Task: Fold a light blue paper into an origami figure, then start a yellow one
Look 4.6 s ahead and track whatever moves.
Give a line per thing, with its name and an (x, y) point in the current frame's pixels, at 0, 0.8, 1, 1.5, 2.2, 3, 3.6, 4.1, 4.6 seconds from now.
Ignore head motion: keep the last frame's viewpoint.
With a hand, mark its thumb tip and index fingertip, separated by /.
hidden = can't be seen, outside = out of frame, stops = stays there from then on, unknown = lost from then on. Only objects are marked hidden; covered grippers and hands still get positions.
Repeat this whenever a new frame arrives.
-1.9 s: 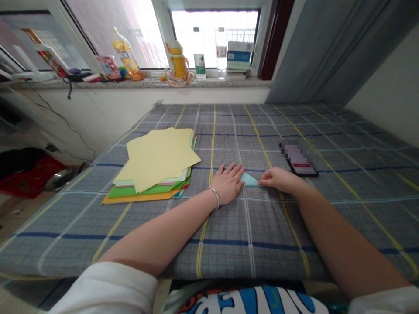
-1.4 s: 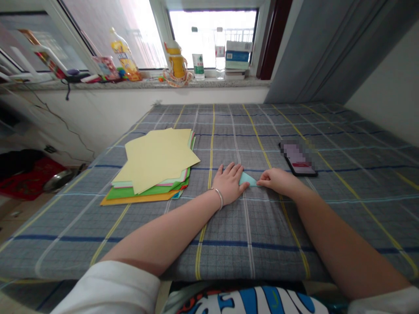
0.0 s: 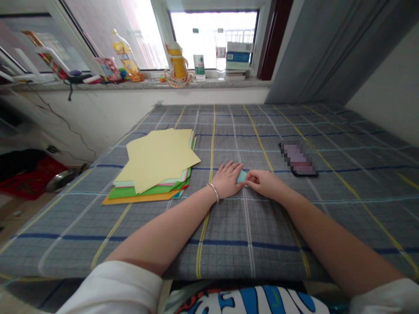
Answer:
left hand: (246, 183)/(242, 165) (216, 185)/(225, 170) (214, 181)/(226, 170) (238, 184)/(242, 171) (238, 184)/(241, 169) (221, 186)/(227, 169) (225, 185)/(236, 164) (237, 179)/(234, 177) (239, 179)/(238, 179)
right hand: (246, 183)/(248, 185) (243, 184)/(248, 183) (243, 184)/(248, 182) (243, 184)/(250, 183) (250, 185)/(261, 183) (262, 185)/(267, 182) (251, 184)/(242, 177) (248, 178)/(246, 179) (245, 179)/(244, 181)

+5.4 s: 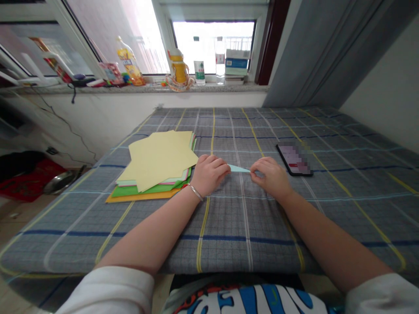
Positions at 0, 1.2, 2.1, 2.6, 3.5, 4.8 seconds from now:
left hand: (230, 170)/(228, 172) (232, 172)/(229, 172) (236, 177)/(233, 176) (231, 173)/(228, 173) (232, 172)/(229, 172) (222, 163)/(219, 156)
right hand: (253, 172)/(251, 174) (247, 175)/(250, 172) (247, 175)/(248, 179) (251, 174)/(253, 177) (252, 174)/(252, 176) (247, 181)/(249, 180)

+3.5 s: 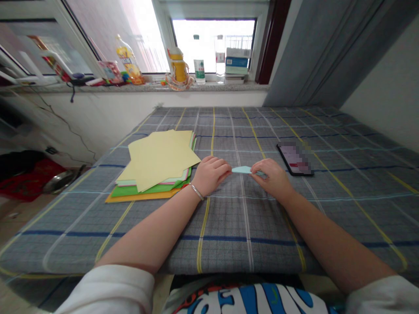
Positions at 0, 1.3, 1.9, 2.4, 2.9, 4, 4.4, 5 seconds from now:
light blue origami paper: (242, 169) (233, 168) (235, 168) (236, 169) (240, 170) (240, 180) stops
left hand: (232, 172)/(229, 172) (222, 163)/(219, 156) (237, 174)/(232, 158) (237, 174)/(232, 156) (235, 173)/(238, 156) (226, 182)/(243, 172) (227, 183)/(242, 176) (228, 183)/(239, 181)
right hand: (253, 174)/(252, 176) (248, 181)/(249, 180) (233, 181)/(235, 171) (237, 179)/(236, 169) (242, 172)/(239, 163) (247, 180)/(239, 173) (245, 183)/(240, 174) (241, 188)/(237, 171)

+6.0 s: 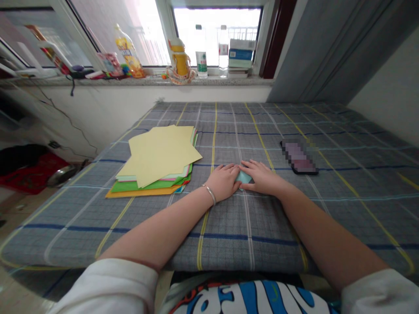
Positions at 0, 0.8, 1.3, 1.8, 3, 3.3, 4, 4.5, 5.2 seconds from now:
light blue origami paper: (244, 177) (241, 176) (240, 176) (237, 165) (237, 167) (237, 168) (242, 170) stops
left hand: (240, 182)/(240, 169) (236, 181)/(229, 183) (234, 177)/(226, 174) (234, 167)/(227, 167) (233, 162)/(231, 169) (230, 158)/(227, 168) (243, 174)/(242, 173) (236, 170)/(234, 170) (229, 170)/(232, 167)
right hand: (241, 187)/(239, 166) (240, 186)/(250, 182) (241, 186)/(251, 176) (243, 173)/(246, 156) (241, 173)/(252, 184) (241, 175)/(253, 187) (242, 172)/(244, 175) (246, 172)/(247, 177) (249, 170)/(250, 174)

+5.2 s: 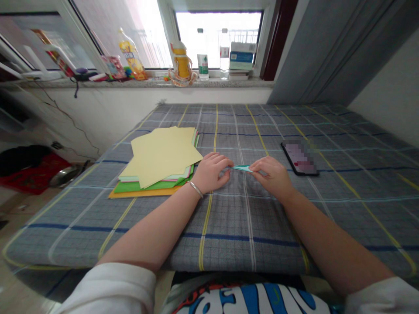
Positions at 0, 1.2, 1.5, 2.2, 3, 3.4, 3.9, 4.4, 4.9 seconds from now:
left hand: (230, 171)/(233, 168) (234, 171)/(232, 169) (232, 167)/(226, 171) (234, 164)/(232, 162) (239, 171)/(243, 168) (238, 171)/(240, 170) (240, 172)/(243, 169) (242, 168)/(241, 168) (237, 168)/(237, 167)
right hand: (250, 171)/(252, 175) (245, 174)/(244, 173) (247, 172)/(252, 178) (247, 168)/(245, 158) (243, 171)/(244, 170) (244, 171)/(244, 172) (247, 170)/(246, 172) (244, 169)/(242, 170) (246, 169)/(244, 167)

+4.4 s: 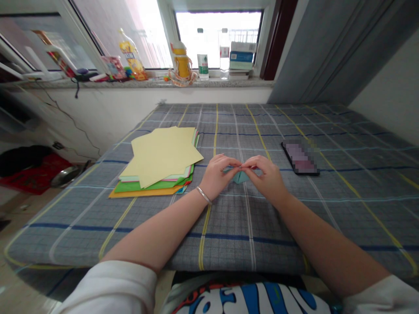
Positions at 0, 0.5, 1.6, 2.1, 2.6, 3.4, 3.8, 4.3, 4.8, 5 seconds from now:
light blue origami paper: (240, 175) (239, 172) (237, 171) (237, 169) (237, 166) (238, 171) (240, 172) (244, 175) (243, 176) (242, 172)
left hand: (242, 168)/(241, 167) (237, 168)/(237, 167) (229, 170)/(234, 167) (225, 171)/(224, 169) (219, 169)/(217, 168) (219, 169)/(218, 169) (228, 172)/(227, 170) (236, 179)/(234, 178) (235, 179)/(232, 177) (229, 171)/(226, 170)
right hand: (244, 169)/(242, 170) (246, 168)/(244, 167) (253, 166)/(249, 167) (255, 168)/(250, 164) (259, 168)/(257, 169) (258, 168)/(262, 171) (248, 178)/(246, 172) (246, 176)/(245, 175) (247, 175)/(248, 178) (249, 171)/(251, 168)

